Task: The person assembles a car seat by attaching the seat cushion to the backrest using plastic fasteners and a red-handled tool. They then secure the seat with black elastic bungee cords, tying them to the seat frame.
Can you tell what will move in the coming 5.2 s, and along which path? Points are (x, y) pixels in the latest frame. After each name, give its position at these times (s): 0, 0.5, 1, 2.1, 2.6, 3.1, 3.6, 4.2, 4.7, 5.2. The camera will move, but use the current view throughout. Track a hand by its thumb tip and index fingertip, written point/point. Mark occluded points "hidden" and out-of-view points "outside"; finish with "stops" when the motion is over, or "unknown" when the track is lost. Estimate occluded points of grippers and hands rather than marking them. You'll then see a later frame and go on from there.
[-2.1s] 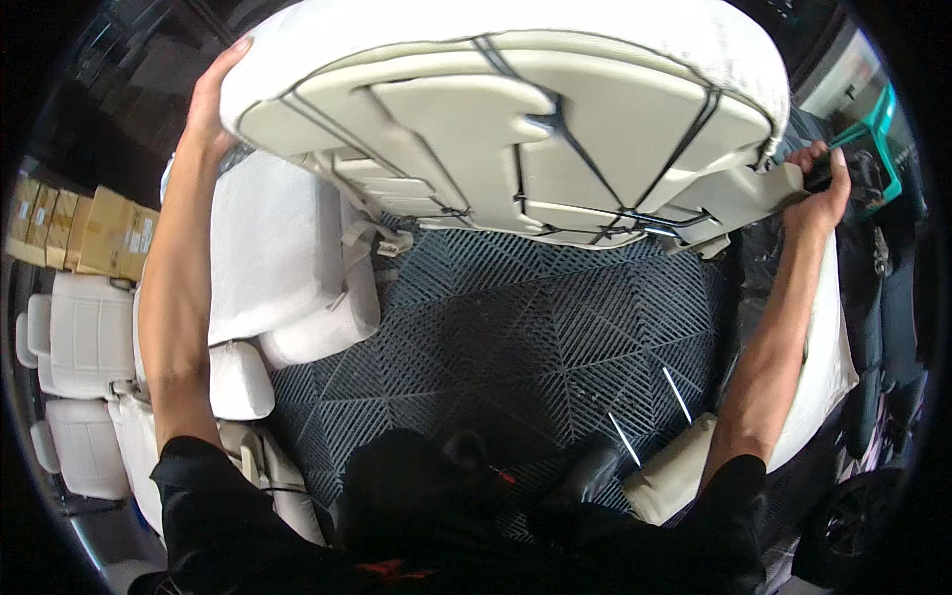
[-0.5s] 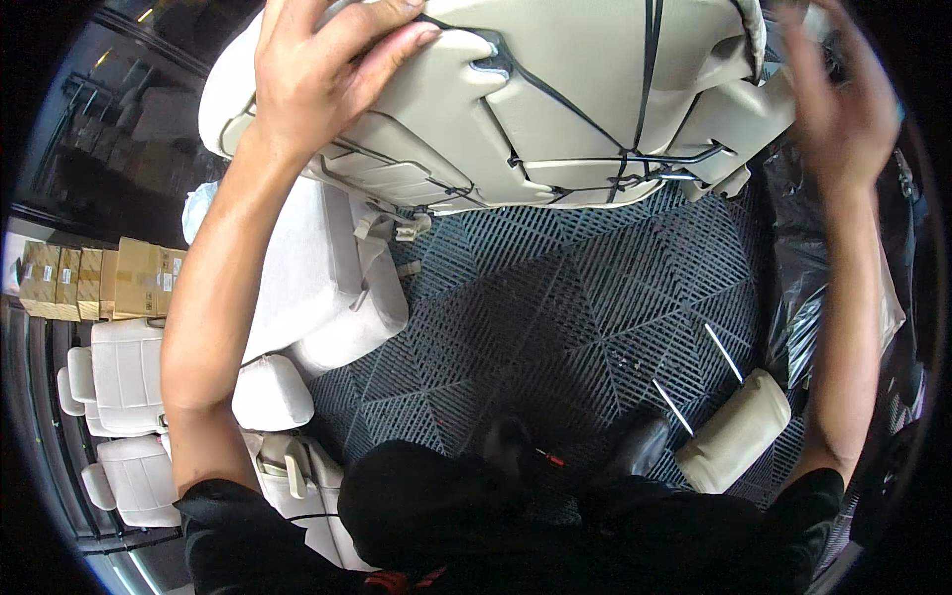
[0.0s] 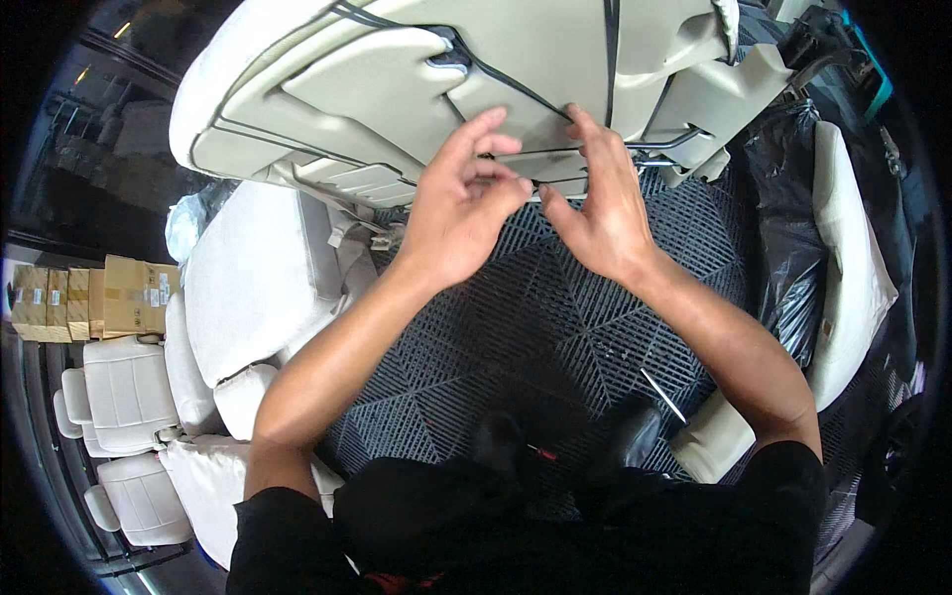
black elastic cord with hook: (506, 77) (491, 76) (459, 107) (527, 79) stops
black elastic cord loop: (297, 144) (297, 144) (297, 144) (297, 144) (297, 144) (297, 144) (415, 135) (385, 158) stops
left hand: (519, 188)/(505, 121) (548, 127)/(543, 82) (449, 106)/(448, 71) (479, 195)/(481, 180) (506, 212)/(510, 203) (505, 264)/(505, 255) (461, 191)/(447, 180) (382, 197)/(373, 192) (369, 182)/(335, 181) (365, 197)/(346, 197)
right hand: (556, 189)/(578, 111) (559, 155)/(577, 128) (550, 187)/(538, 130) (625, 184)/(620, 180) (574, 200)/(569, 194) (585, 193)/(575, 182) (609, 216)/(600, 212) (624, 235)/(616, 229) (628, 250)/(624, 244) (628, 256)/(624, 249)

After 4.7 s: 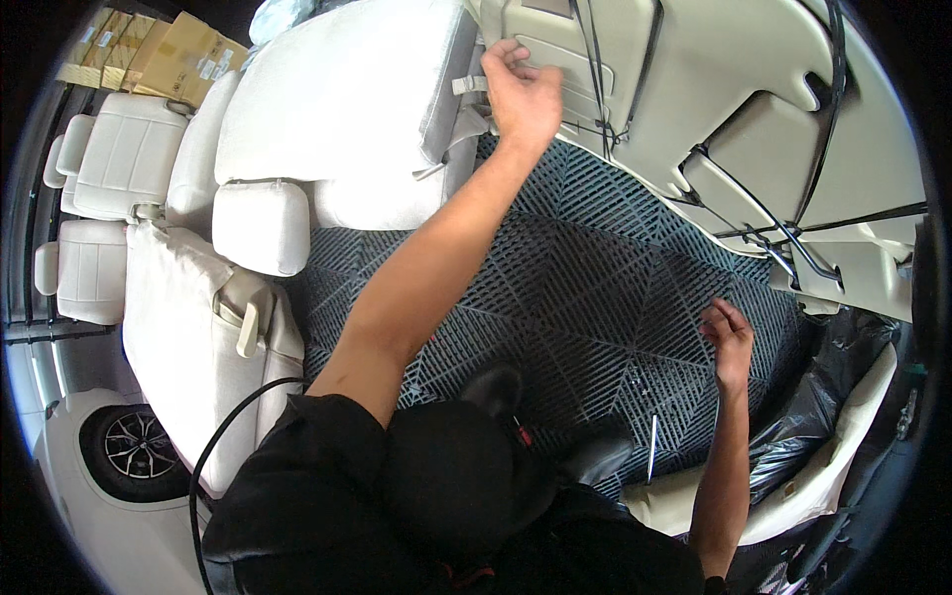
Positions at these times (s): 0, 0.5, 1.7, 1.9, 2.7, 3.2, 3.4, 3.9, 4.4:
black elastic cord loop: (592, 59) (592, 59) (597, 79) (588, 90) (598, 108) (616, 108) (607, 99) hidden hidden
left hand: (551, 73)/(512, 46) (538, 83)/(517, 69) (614, 131)/(616, 145) (594, 151)/(596, 161) (604, 236)/(593, 235) (620, 153)/(615, 149) (622, 124)/(609, 136) (595, 92)/(603, 125) (572, 146)/(574, 144)
right hand: (716, 311)/(712, 301) (709, 314)/(706, 304) (701, 318)/(697, 309) (704, 321)/(700, 312) (671, 239)/(668, 234) (622, 175)/(622, 193) (635, 165)/(629, 183) (637, 205)/(628, 227) (637, 241)/(644, 229)

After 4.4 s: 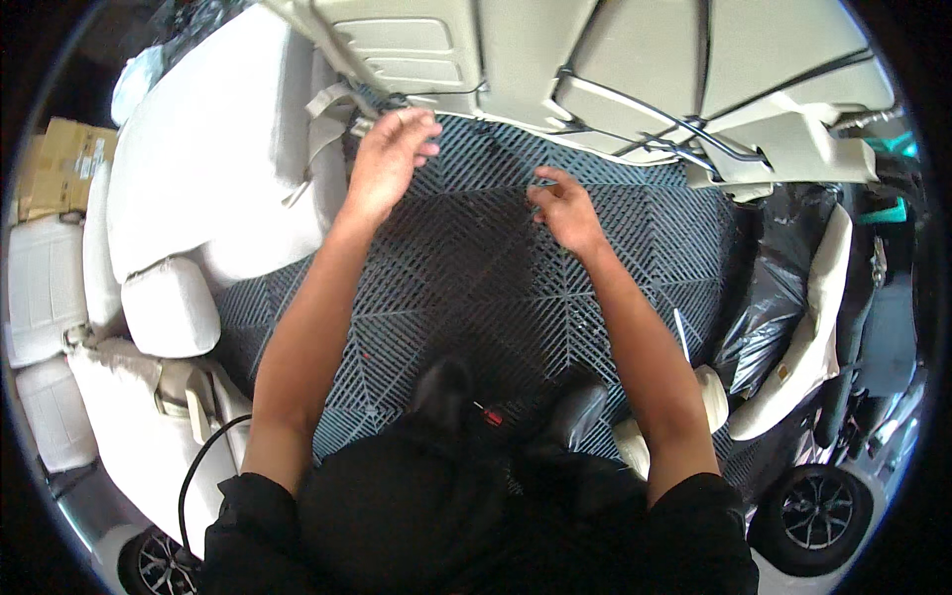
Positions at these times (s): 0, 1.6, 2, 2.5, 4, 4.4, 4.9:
black elastic cord loop: (788, 83) (788, 83) (721, 117) (720, 118) (731, 115) (735, 115) (738, 112)
left hand: (428, 116)/(432, 113) (553, 172)/(553, 166) (639, 181)/(644, 165) (619, 187)/(623, 150) (578, 279)/(578, 266) (579, 274)/(579, 262) (643, 175)/(644, 159)
right hand: (533, 187)/(537, 172) (635, 205)/(637, 220) (637, 226)/(636, 242) (630, 171)/(639, 153) (688, 125)/(701, 137) (697, 126)/(707, 130) (756, 149)/(739, 135)

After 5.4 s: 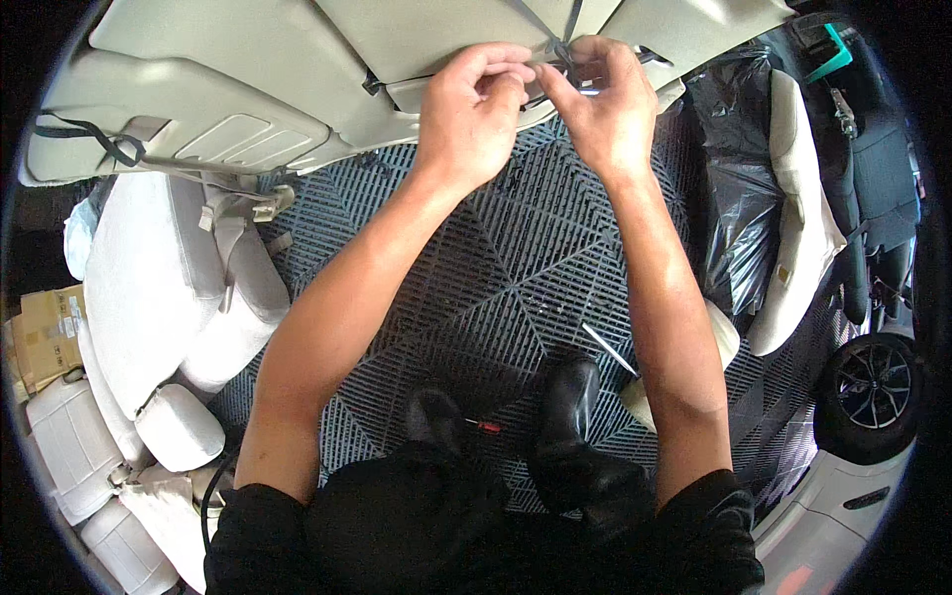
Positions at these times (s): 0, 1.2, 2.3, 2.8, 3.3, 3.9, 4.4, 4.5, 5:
black elastic cord with hook: (538, 27) (457, 30) (431, 39) (425, 29) (427, 26) outside outside outside outside
black elastic cord loop: (573, 22) (558, 25) (552, 8) outside outside outside outside outside outside
left hand: (516, 77)/(522, 54) (498, 43)/(523, 57) (493, 98)/(504, 103) (504, 106)/(516, 108) (502, 104)/(513, 107) (503, 58)/(503, 60) (528, 65)/(528, 51) (520, 70)/(521, 57) (523, 92)/(504, 92)
right hand: (552, 67)/(577, 50) (632, 104)/(622, 139) (551, 105)/(535, 115) (550, 95)/(538, 110) (547, 100)/(545, 111) (565, 69)/(547, 70) (547, 67)/(538, 80) (548, 68)/(537, 77) (538, 83)/(529, 90)

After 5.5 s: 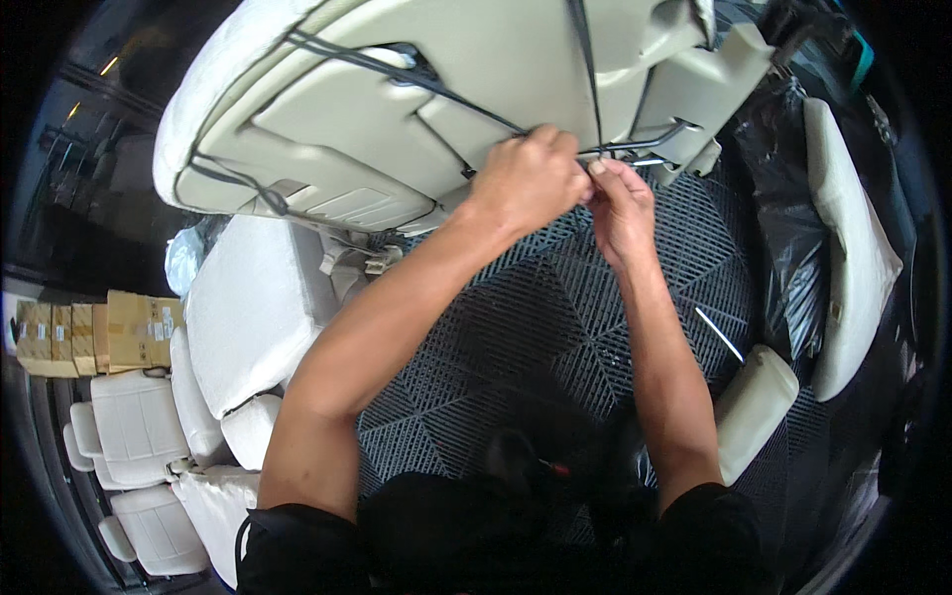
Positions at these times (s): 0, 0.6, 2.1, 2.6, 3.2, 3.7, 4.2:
black elastic cord with hook: (439, 89) (435, 91) (367, 130) (385, 124) (385, 116) (377, 97) (317, 70)
black elastic cord loop: (589, 67) (588, 32) stops
left hand: (571, 166)/(558, 160) (554, 150)/(548, 140) (462, 216)/(468, 203) (473, 227)/(477, 198) (459, 208)/(482, 157) (434, 173)/(438, 117) (356, 142)/(352, 112)
right hand: (597, 162)/(588, 161) (571, 143)/(558, 147) (520, 201)/(512, 171) (505, 213)/(513, 195) (485, 216)/(488, 189) (472, 177)/(478, 153) (403, 137)/(401, 83)

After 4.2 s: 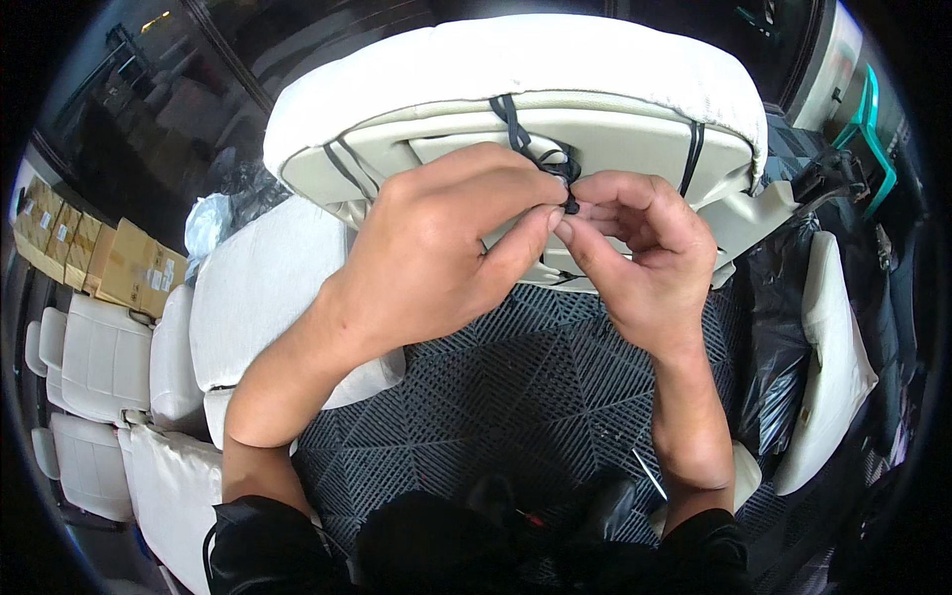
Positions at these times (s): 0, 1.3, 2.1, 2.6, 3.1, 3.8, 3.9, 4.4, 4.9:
black elastic cord with hook: (524, 146) (522, 145) (539, 154) (624, 198) (559, 165) (551, 170) (552, 175) (550, 174) (550, 217)
left hand: (541, 216)/(546, 194) (547, 228)/(548, 213) (574, 237)/(577, 206) (615, 191)/(611, 189) (609, 230)/(605, 218) (568, 235)/(571, 217) (572, 247)/(577, 231) (549, 247)/(545, 229) (571, 345)/(576, 329)
right hand: (563, 224)/(579, 188) (579, 236)/(585, 223) (603, 241)/(608, 223) (639, 236)/(645, 208) (637, 256)/(644, 212) (597, 286)/(598, 276) (607, 262)/(608, 249) (608, 235)/(605, 229) (584, 263)/(566, 269)

